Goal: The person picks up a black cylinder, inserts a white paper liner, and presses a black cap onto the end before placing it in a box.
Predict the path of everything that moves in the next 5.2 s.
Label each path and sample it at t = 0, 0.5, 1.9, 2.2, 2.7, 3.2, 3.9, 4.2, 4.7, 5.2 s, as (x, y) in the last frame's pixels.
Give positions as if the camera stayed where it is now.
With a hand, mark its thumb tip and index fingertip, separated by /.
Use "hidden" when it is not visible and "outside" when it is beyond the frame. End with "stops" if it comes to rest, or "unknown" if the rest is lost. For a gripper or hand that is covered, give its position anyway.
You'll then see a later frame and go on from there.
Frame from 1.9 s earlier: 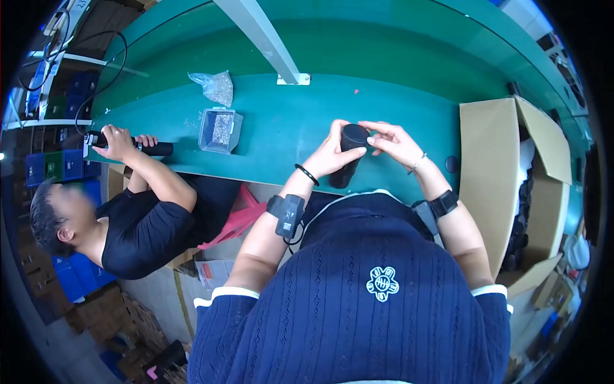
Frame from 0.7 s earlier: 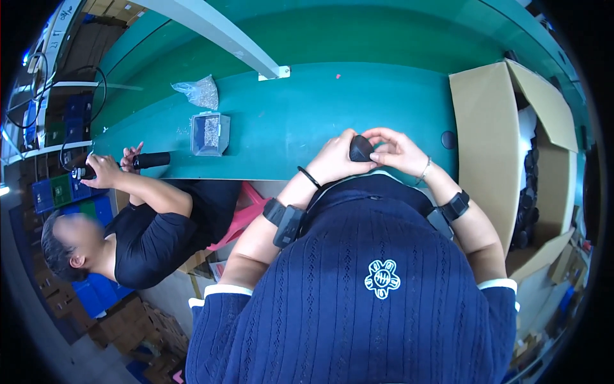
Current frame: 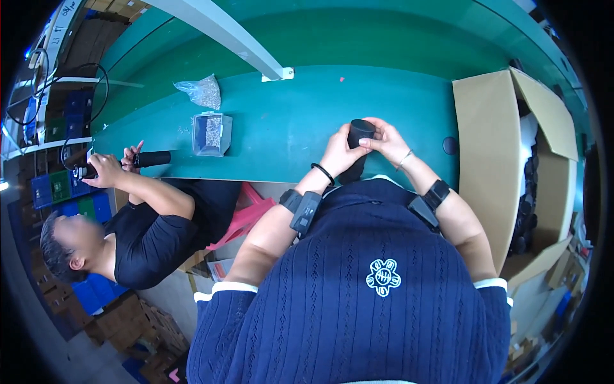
black cylinder: (356, 154) (363, 146) (335, 136) (339, 135) (341, 132) (342, 134) (370, 147) (369, 144) (344, 142) (351, 128)
round black cap: (363, 127) (372, 136) (372, 141) (376, 139) (378, 141) (378, 139) (370, 122) (379, 134) (480, 139) hidden
left hand: (370, 150)/(357, 128) (371, 158)/(365, 130) (353, 149)/(363, 125) (357, 150)/(367, 124) (357, 144)/(369, 123) (359, 146)/(370, 125) (379, 149)/(371, 117) (375, 153)/(371, 121) (354, 146)/(340, 115) (363, 135)/(347, 104)
right hand: (359, 144)/(358, 123) (370, 148)/(365, 124) (376, 141)/(370, 127) (384, 141)/(378, 128) (381, 144)/(375, 127) (391, 145)/(386, 134) (370, 143)/(371, 115) (379, 148)/(377, 118) (482, 136)/(483, 128) (528, 193)/(531, 190)

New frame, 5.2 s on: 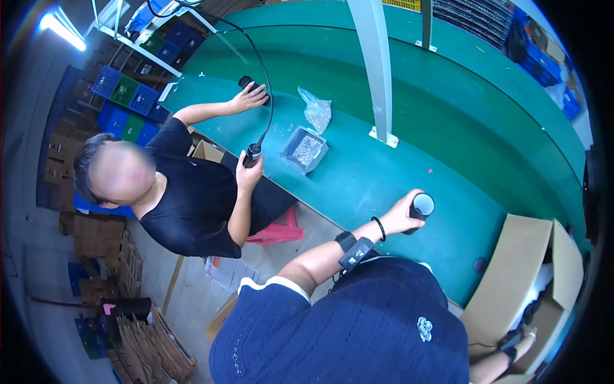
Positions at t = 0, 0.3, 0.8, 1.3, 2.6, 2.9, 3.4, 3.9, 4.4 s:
black cylinder: (417, 213) (416, 215) (416, 216) (420, 216) (416, 232) (421, 236) (415, 230) stops
left hand: (423, 224)/(425, 193) (421, 227)/(423, 198) (421, 231)/(423, 201) (425, 229)/(427, 199) (421, 247)/(439, 217) (425, 252)/(446, 222) (420, 247)/(438, 219) (423, 250)/(441, 220) (423, 247)/(438, 216)
right hand: (519, 335)/(523, 334) (531, 310)/(535, 312) (525, 318)/(531, 322) (531, 336)/(536, 338) (454, 207)/(454, 203) (459, 214)/(459, 209) (454, 208)/(454, 204) (454, 211)/(458, 212) (452, 211)/(446, 208)

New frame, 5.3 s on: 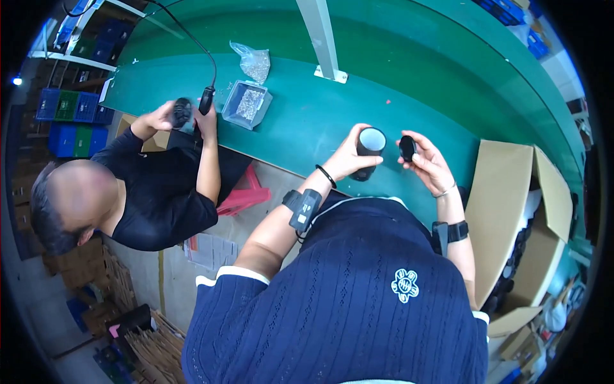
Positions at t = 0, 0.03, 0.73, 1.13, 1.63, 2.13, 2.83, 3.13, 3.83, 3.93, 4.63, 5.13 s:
black cylinder: (367, 156) (368, 155) (381, 159) (381, 160) (382, 162) (383, 162) (380, 161) (381, 162) (379, 165) (380, 166) (378, 150) (482, 108)
black cylinder: (180, 112) (180, 112) (180, 112) (180, 112) (180, 112) (180, 112) (180, 112) (180, 112) (180, 112) (180, 112) (180, 112) (325, 117)
round black cap: (407, 148) (406, 148) (400, 156) (403, 157) (403, 161) (401, 162) (393, 161) (394, 160) (386, 165) (386, 166) (363, 129) hidden
left hand: (382, 161)/(375, 131) (382, 160)/(375, 130) (395, 175)/(396, 145) (403, 179)/(397, 144) (406, 180)/(399, 148) (403, 175)/(398, 150) (394, 171)/(391, 149) (398, 172)/(393, 150) (392, 179)/(390, 143) (394, 182)/(388, 142) (352, 120)/(366, 122) (320, 144)/(307, 124)
right hand: (412, 160)/(405, 134) (412, 160)/(405, 134) (400, 173)/(401, 141) (403, 173)/(402, 145) (407, 176)/(402, 150) (401, 180)/(399, 154) (399, 178)/(392, 147) (399, 177)/(393, 148) (391, 166)/(383, 154) (390, 166)/(381, 154) (385, 185)/(387, 149) (476, 118)/(491, 113)

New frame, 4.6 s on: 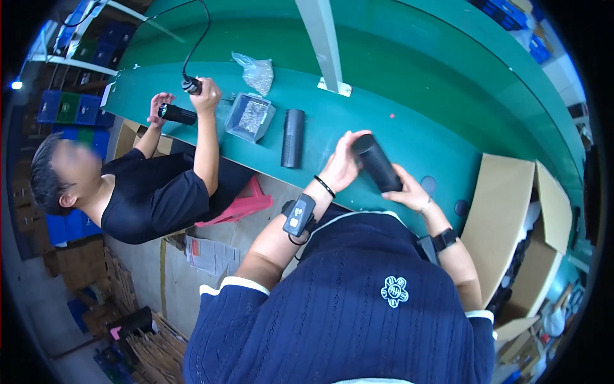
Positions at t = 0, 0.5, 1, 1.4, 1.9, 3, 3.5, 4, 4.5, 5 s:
black cylinder: (377, 165) (484, 119) (511, 131) stops
black cylinder: (293, 138) (325, 135) (407, 142) (406, 144) (387, 151) (382, 148) stops
white paper liner: hidden hidden hidden hidden (521, 232) (521, 232) (528, 237) (445, 198) (432, 221) (439, 194)
white paper liner: hidden hidden hidden hidden hidden hidden hidden hidden (461, 198) (517, 232)
left hand: (351, 136)/(365, 138) (320, 159)/(308, 138) (367, 170)/(367, 125) (363, 123)/(370, 112) (378, 161)/(376, 130) (397, 168)/(404, 149) (451, 181)/(450, 192) (451, 180)/(457, 181) (449, 212)/(459, 200) (444, 182)/(452, 166)
right hand: (384, 199)/(386, 164) (476, 130)/(491, 124) (410, 172)/(414, 129) (403, 182)/(420, 150) (526, 228)/(523, 230) (521, 231)/(525, 232) (530, 254)/(534, 245) (450, 244)/(449, 232) (484, 202)/(484, 199) (531, 260)/(542, 255)

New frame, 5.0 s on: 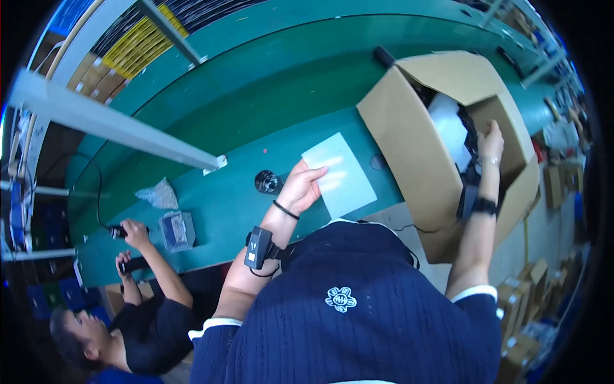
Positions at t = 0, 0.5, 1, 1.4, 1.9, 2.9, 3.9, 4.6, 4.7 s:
black cylinder: (269, 182) (269, 182) (269, 182) (269, 182) (290, 197) (290, 205) (291, 210) (279, 206) (281, 206)
round black cap: (332, 173) (332, 173) (332, 173) (332, 173) (332, 173) (332, 173) (332, 173) (324, 166) (323, 162)
white paper liner: (339, 176) (329, 177) (331, 199) (332, 180) (299, 165) (294, 197) (294, 205) (278, 196) (280, 197)
left hand: (326, 167)/(328, 147) (322, 182)/(321, 165) (305, 202)/(322, 191) (285, 208)/(257, 185) (305, 194)/(293, 169) (302, 214)/(292, 201) (303, 220)/(294, 214) (288, 210)/(278, 201) (290, 209)/(278, 197)
right hand: (482, 135)/(489, 121) (347, 180)/(343, 175) (337, 189)/(333, 183) (341, 171)/(336, 167) (308, 150)/(298, 147) (310, 202)/(297, 198) (309, 211)/(300, 207) (334, 171)/(325, 159) (335, 164)/(321, 154)

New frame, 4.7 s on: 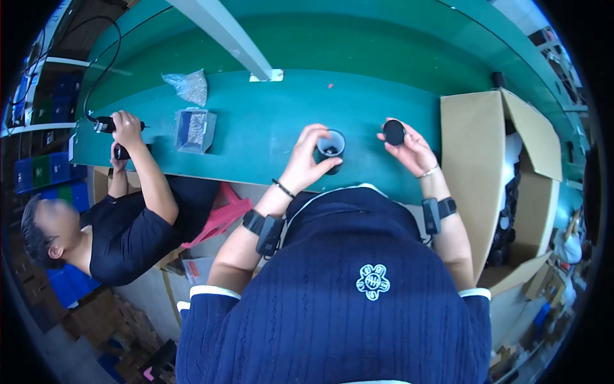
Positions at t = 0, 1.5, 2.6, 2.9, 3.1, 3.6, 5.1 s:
black cylinder: (331, 154) (351, 151) (350, 147) (347, 150) (348, 145) (351, 156) (449, 54)
round black cap: (393, 132) (382, 145) (372, 145) (369, 147) (367, 144) (344, 153) hidden
white paper liner: (331, 142) (361, 147) hidden hidden hidden hidden hidden
left hand: (338, 161)/(332, 142) (363, 166)/(359, 132) (375, 159)/(366, 132) (373, 161)/(366, 135) (373, 158)/(365, 132) (358, 168)/(349, 127) (276, 165)/(280, 162)
right hand: (404, 141)/(391, 122) (388, 154)/(377, 126) (378, 162)/(368, 134) (375, 165)/(364, 138) (372, 161)/(362, 136) (351, 154)/(342, 145) (453, 152)/(453, 148)

